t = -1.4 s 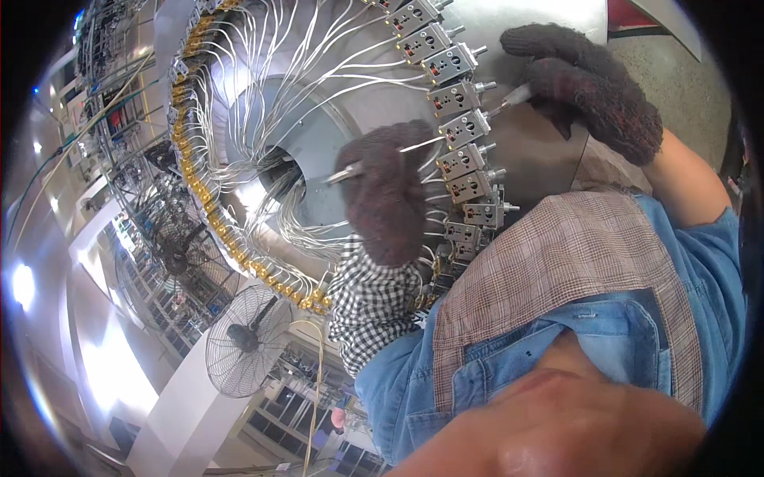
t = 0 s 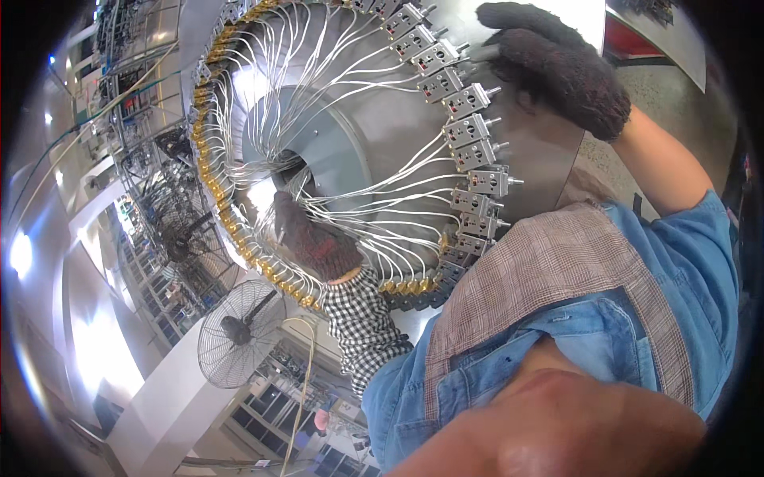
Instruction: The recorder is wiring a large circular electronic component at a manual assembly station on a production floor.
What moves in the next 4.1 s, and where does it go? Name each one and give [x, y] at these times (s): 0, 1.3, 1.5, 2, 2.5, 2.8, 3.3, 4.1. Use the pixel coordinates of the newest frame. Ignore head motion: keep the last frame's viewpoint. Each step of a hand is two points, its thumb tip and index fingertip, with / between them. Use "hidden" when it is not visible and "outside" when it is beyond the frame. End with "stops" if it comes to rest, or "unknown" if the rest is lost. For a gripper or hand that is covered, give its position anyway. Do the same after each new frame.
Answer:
slim metal screwdriver: [283, 227] [390, 159] stops
gray-handled socket adjusting tool: [487, 52] [515, 113] stops
left hand: [308, 196]/[301, 189] [396, 153]/[399, 134] [395, 153]/[397, 134] [403, 157]/[401, 134] [395, 153]/[398, 133] [406, 154]/[401, 135] [400, 155]/[398, 135] [389, 154]/[399, 137]
right hand: [510, 36]/[492, 22] [540, 104]/[516, 76] [540, 106]/[513, 74] [538, 104]/[517, 79] [537, 99]/[513, 70] [542, 105]/[515, 77] [530, 91]/[508, 74] [529, 102]/[512, 70]

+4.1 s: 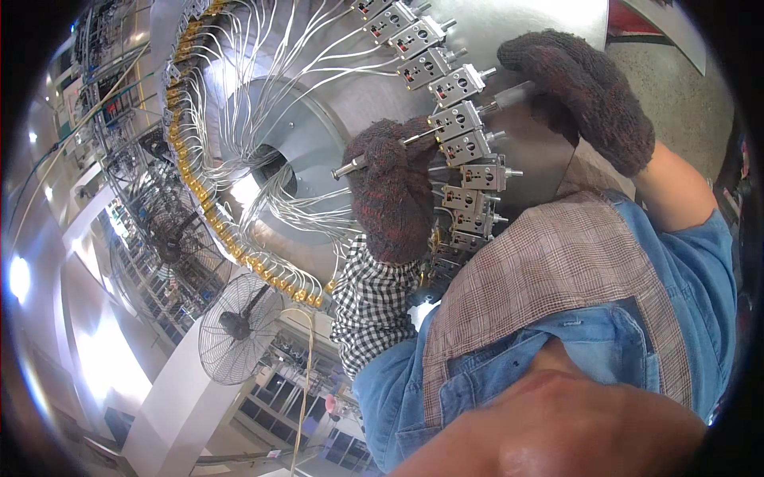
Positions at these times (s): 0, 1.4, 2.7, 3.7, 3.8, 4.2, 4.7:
slim metal screwdriver: [378, 154] [376, 155] [389, 172] [389, 169] [389, 169] [388, 173] [386, 167]
gray-handled socket adjusting tool: [516, 94] [511, 94] [517, 120] [514, 116] stops
left hand: [373, 147]/[383, 127] [382, 147]/[383, 125] [431, 165]/[424, 148] [428, 167]/[419, 145] [425, 167]/[420, 143] [422, 167]/[418, 147] [429, 170]/[423, 143]
right hand: [531, 84]/[510, 47] [533, 93]/[504, 56] [547, 111]/[521, 88] [541, 113]/[517, 68] [540, 112]/[516, 68] [540, 121]/[513, 92] [541, 113]/[515, 82]

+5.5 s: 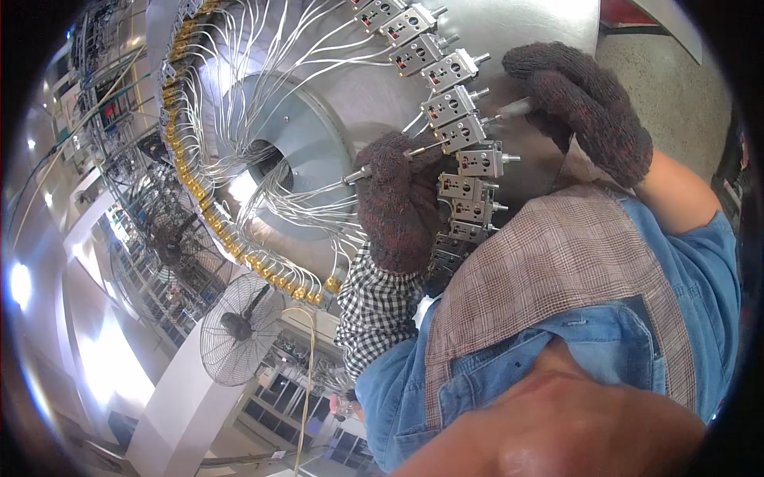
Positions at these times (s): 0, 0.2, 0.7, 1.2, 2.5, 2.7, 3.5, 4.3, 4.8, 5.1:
slim metal screwdriver: [387, 163] [386, 165] [389, 165] [386, 165] [436, 181] [434, 173] stops
gray-handled socket adjusting tool: [519, 107] [517, 109] [519, 112] [518, 110] [579, 171] [592, 186] [587, 176] stops
left hand: [396, 158]/[417, 136] [403, 161]/[411, 138] [442, 168]/[433, 146] [410, 155]/[418, 139] [442, 176]/[456, 155] [447, 168]/[453, 147] [457, 171]/[460, 149] [445, 161]/[469, 155] [463, 161]/[471, 149] [452, 161]/[468, 151]
right hand: [541, 94]/[515, 62] [545, 97]/[516, 70] [538, 125]/[520, 74] [544, 95]/[519, 70] [601, 185]/[598, 140] [608, 202]/[613, 158] [614, 185]/[604, 144] [614, 175]/[593, 142] [608, 186]/[598, 145] [609, 194]/[603, 148]

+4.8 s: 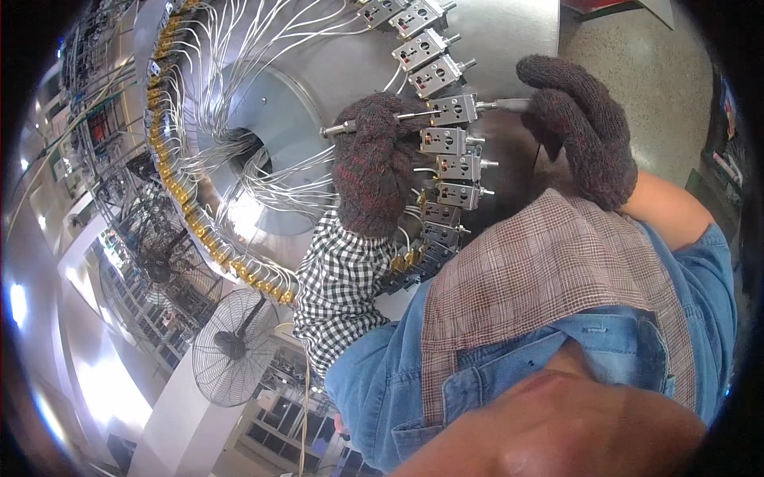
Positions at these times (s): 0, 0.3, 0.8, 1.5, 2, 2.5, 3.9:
slim metal screwdriver: [372, 123] [373, 122] [371, 121] [372, 121] [378, 122] [371, 119] [222, 296]
ring-shaped bunch of wired metal thermostats: [300, 132] [300, 132] [300, 132] [300, 132] [300, 132] [300, 132] [284, 165]
left hand: [399, 114]/[408, 104] [383, 110]/[404, 105] [375, 109]/[405, 106] [382, 109]/[407, 107] [413, 121]/[410, 103] [394, 112]/[404, 105] [223, 291]/[222, 284]
right hand: [550, 111]/[532, 75] [553, 118]/[535, 75] [550, 117]/[539, 68] [547, 122]/[535, 81] [559, 93]/[531, 72] [546, 107]/[527, 69] [492, 145]/[467, 105]

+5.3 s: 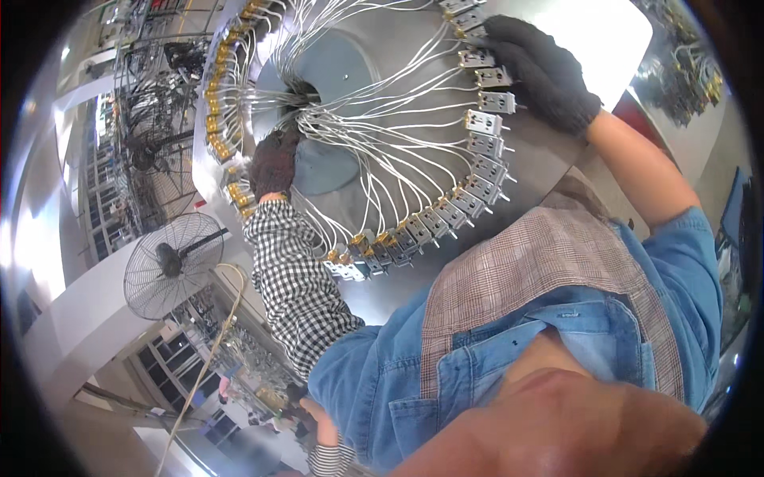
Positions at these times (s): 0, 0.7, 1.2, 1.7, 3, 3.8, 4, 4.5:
slim metal screwdriver: hidden [283, 144] [371, 41] [386, 34] [395, 28] hidden hidden hidden
ring-shaped bunch of wired metal thermostats: [340, 117] [319, 123] [317, 116] [320, 108] [317, 121] [328, 116] stops
left hand: [295, 130]/[282, 135] [300, 149]/[291, 153] [389, 51]/[389, 54] [403, 39]/[405, 31] [414, 30]/[404, 23] [404, 29]/[415, 26] [418, 13]/[425, 20] [417, 7]/[410, 7]
right hand: [504, 45]/[495, 27] outside outside outside outside outside outside outside

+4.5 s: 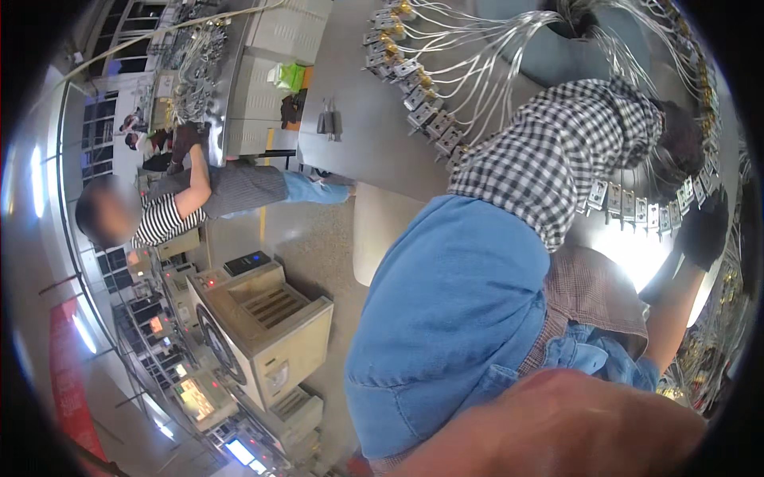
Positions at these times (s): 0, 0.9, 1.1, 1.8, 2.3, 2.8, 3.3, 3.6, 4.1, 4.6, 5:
ring-shaped bunch of wired metal thermostats: [561, 54] [561, 54] [574, 52] [640, 80] stops
left hand: [694, 158]/[688, 145] [676, 152]/[689, 165] [687, 144]/[693, 146] [703, 152]/[699, 140] [700, 134]/[700, 138] [700, 142]/[698, 132] [693, 133]/[689, 130] [701, 144]/[695, 138] [698, 140]/[695, 133] [698, 140]/[692, 137] [704, 143]/[698, 142]
right hand: [702, 198]/[717, 187] [702, 207]/[719, 190] [712, 209]/[724, 202] [708, 222]/[721, 208] [718, 218]/[714, 200] [704, 215]/[717, 198] [720, 206]/[719, 193] [712, 209]/[719, 196] [727, 217]/[725, 199] [734, 215]/[726, 196] [735, 215]/[728, 199]

